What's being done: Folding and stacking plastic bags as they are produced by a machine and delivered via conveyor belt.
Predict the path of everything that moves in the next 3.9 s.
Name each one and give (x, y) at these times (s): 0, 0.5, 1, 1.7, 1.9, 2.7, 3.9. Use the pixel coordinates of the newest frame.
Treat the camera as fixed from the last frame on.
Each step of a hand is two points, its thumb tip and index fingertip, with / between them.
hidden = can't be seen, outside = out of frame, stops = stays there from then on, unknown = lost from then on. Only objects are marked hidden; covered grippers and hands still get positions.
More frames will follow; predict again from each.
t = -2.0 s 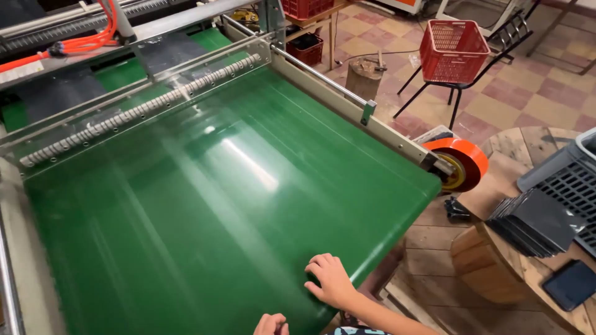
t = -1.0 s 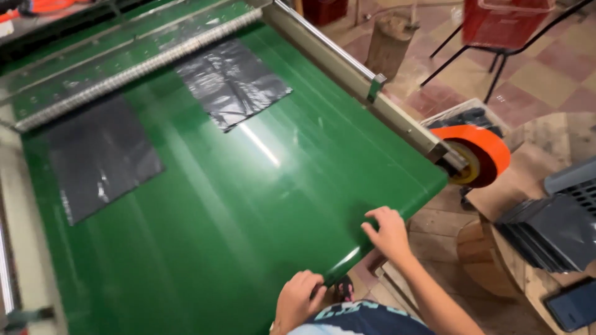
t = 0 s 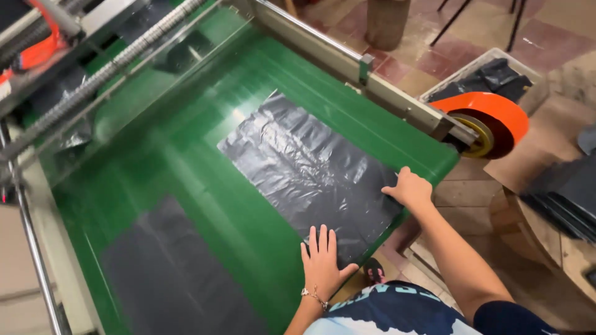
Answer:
black plastic bag: (312, 177) (309, 175) (298, 168) (293, 169) (293, 165) (302, 180) (338, 172)
left hand: (357, 265)/(332, 232) (353, 258)/(336, 246) (299, 238)/(303, 229) (254, 172)/(235, 162) (299, 163)/(288, 157) (276, 211)/(254, 207) (305, 205)/(288, 197)
right hand: (382, 189)/(404, 182) (380, 174)/(385, 153) (390, 135)/(371, 157) (299, 134)/(309, 111) (301, 132)/(305, 121) (352, 160)/(341, 159) (361, 190)/(366, 177)

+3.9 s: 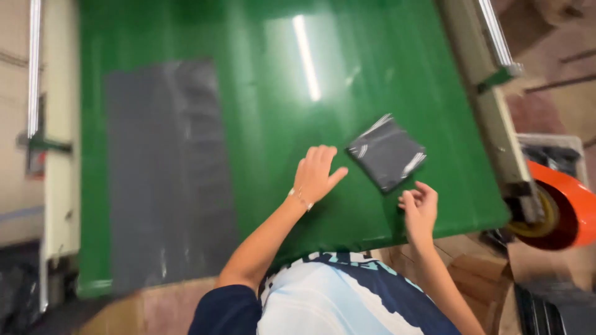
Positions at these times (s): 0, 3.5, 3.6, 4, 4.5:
black plastic bag: (170, 175) (170, 175) (170, 175) (186, 171) (187, 183)
right hand: (407, 194)/(419, 184) (270, 308)/(267, 281) (242, 289)/(229, 265) (212, 254)/(206, 255) (227, 230)/(219, 219)

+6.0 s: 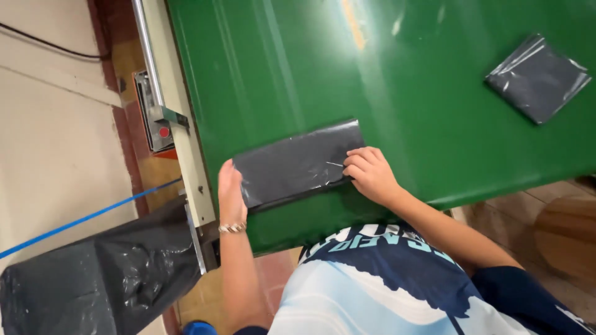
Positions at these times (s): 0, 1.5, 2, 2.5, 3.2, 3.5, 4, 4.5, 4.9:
black plastic bag: (298, 165) (452, 147) (559, 76) (547, 78) outside outside outside outside outside
left hand: (241, 170)/(231, 160) (426, 134)/(415, 125) (544, 55)/(522, 48) (533, 56)/(518, 44) outside outside outside outside outside
right hand: (349, 172)/(347, 170) (446, 156)/(470, 133) (573, 80)/outside (564, 79)/(587, 66) outside outside outside outside outside

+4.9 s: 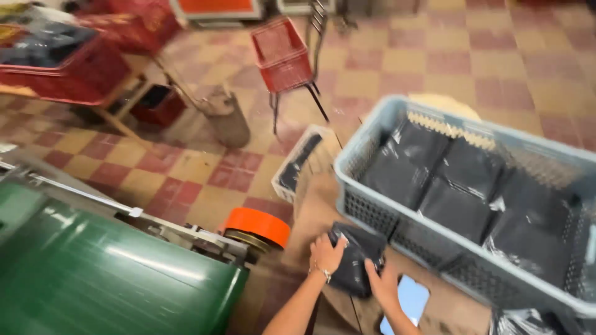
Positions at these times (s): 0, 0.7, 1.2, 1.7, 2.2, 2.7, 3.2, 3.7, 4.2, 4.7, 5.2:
black plastic bag: (354, 257) (339, 270) stops
left hand: (344, 237)/(326, 234) (313, 325)/(308, 310) outside outside outside outside outside outside outside outside outside
right hand: (368, 257)/(374, 249) (346, 297)/(355, 274) outside outside outside/(200, 311) outside/(169, 318) outside (102, 314)/(113, 297) (103, 314)/(100, 299) outside outside

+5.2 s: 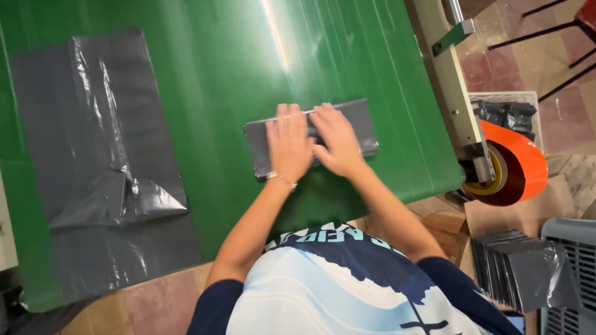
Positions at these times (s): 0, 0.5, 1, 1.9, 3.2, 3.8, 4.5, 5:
black plastic bag: (311, 138) (311, 139) (334, 152) stops
black plastic bag: (104, 163) (104, 163) (104, 163) (116, 163) (98, 197) (91, 193) (85, 179) (105, 136)
left hand: (307, 137)/(299, 114) (291, 179)/(283, 161) (307, 137)/(311, 156) (128, 179)/(125, 160) (148, 276)/(134, 246) (88, 267)/(79, 262) (76, 293)/(76, 282) (34, 108)/(33, 106)
right hand: (311, 146)/(314, 116) (323, 147)/(329, 116) (342, 182)/(335, 178) (224, 203)/(221, 187) (172, 280)/(150, 256) (174, 264)/(155, 234) (185, 248)/(181, 240) (135, 90)/(140, 84)

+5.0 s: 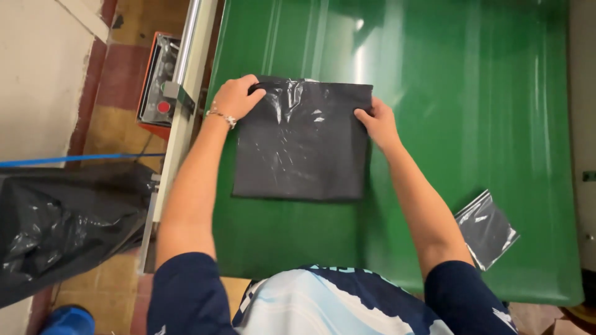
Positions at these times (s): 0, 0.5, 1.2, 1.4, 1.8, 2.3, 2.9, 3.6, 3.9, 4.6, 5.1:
black plastic bag: (303, 140) (302, 136) (297, 172) (300, 173) (331, 203) (339, 189) (495, 244) (527, 243) (527, 245) (530, 265) outside
left hand: (264, 95)/(258, 91) (293, 106)/(278, 95) (250, 172)/(233, 151) (258, 202)/(256, 189) (306, 215)/(301, 217) (316, 168)/(304, 162) (441, 210)/(432, 201) (478, 209)/(469, 205) (473, 212)/(464, 210) (488, 218)/(491, 208) outside
right hand: (354, 114)/(357, 110) (339, 104)/(348, 91) (345, 190)/(344, 190) (345, 196)/(342, 187) (300, 234)/(293, 225) (340, 194)/(335, 192) (466, 241)/(484, 236) (503, 241)/(528, 234) (495, 238)/(529, 230) (509, 249)/(546, 236) outside

